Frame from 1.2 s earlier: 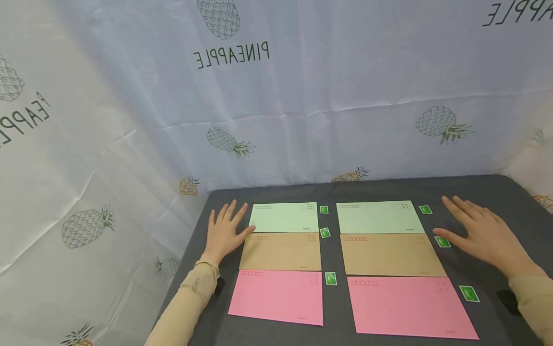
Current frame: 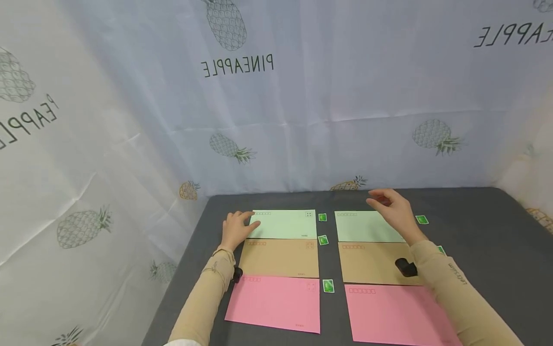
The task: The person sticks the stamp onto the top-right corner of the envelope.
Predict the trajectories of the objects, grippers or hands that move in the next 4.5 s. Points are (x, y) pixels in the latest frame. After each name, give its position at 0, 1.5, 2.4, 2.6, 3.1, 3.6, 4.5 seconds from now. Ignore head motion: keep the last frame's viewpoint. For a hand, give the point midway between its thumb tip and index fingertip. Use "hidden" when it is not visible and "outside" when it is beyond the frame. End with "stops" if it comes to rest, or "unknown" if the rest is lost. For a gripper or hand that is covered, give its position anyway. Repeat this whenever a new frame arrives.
green postage stamp: (322, 217) (322, 216) (322, 216) (318, 211) (306, 212) stops
right hand: (370, 197) (325, 215) (325, 214) (322, 210) (311, 210) (307, 211) (305, 216)

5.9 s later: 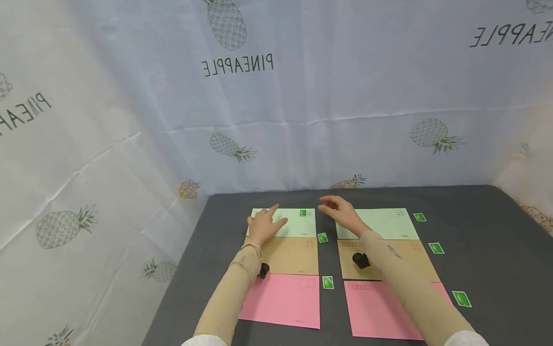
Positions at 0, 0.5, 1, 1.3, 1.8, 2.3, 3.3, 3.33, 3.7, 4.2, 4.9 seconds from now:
green postage stamp: (419, 217) (419, 217) (419, 217) (419, 217) (419, 217) (421, 217) (420, 216) (420, 216) (421, 217) (418, 210) (396, 211)
left hand: (283, 213) (326, 213) (343, 218) (345, 223) (347, 225) stops
right hand: (320, 205) (353, 210) (388, 211) (405, 208) (425, 211) (429, 217) (429, 218) (430, 218) (430, 217) (425, 210) (406, 208)

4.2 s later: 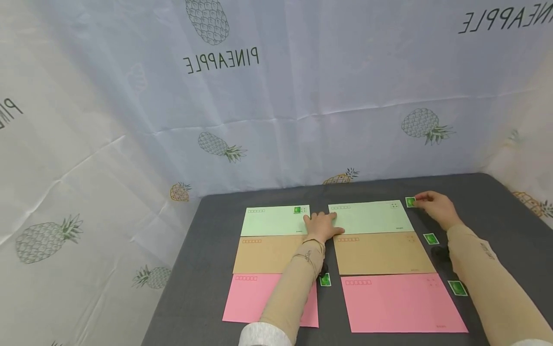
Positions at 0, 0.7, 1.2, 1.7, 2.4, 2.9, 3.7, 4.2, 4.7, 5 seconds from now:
green postage stamp: (411, 202) (389, 204) stops
left hand: (343, 223) (342, 223) (342, 223) (342, 222) (342, 222) (342, 222) (341, 219) (337, 217) (322, 221) (307, 228)
right hand: (418, 201) (400, 200) (397, 202) (395, 203) (392, 206) (390, 206) (389, 206) (384, 203) (366, 206) (353, 210)

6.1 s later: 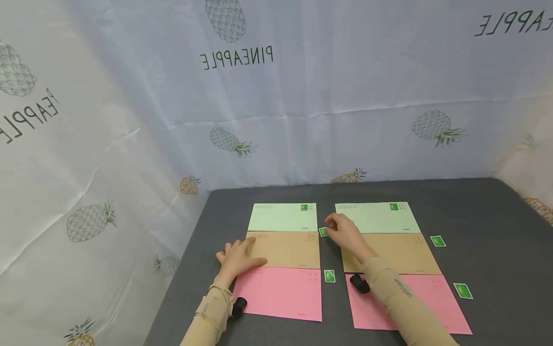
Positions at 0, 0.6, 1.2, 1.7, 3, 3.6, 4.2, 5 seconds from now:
green postage stamp: (324, 232) (324, 231) (324, 231) (325, 232) (305, 236) stops
right hand: (326, 228) (326, 229) (326, 231) (329, 231) (310, 232) (309, 234) (308, 236) (306, 240)

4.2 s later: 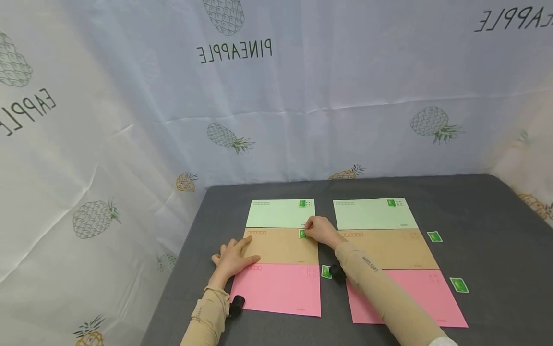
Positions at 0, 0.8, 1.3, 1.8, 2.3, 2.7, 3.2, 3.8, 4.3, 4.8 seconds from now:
left hand: (254, 250) (254, 249) (253, 249) (253, 244) (265, 241) (281, 235) (307, 231) (337, 238) (350, 248) (353, 254)
right hand: (307, 234) (305, 237) (305, 237) (300, 234) (307, 230) (323, 226) (343, 223) (369, 225) (393, 226) (418, 228)

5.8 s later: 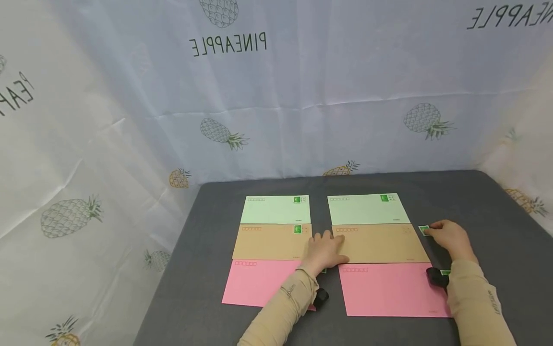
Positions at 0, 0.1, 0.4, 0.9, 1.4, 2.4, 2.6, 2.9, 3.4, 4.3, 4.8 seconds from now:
green postage stamp: (425, 231) (425, 230) (425, 231) (428, 231) (423, 225) (399, 228) stops
right hand: (437, 232) (437, 232) (437, 235) (441, 234) (432, 228) (408, 231) (407, 232) (408, 232) (408, 232) (405, 232) (402, 231)

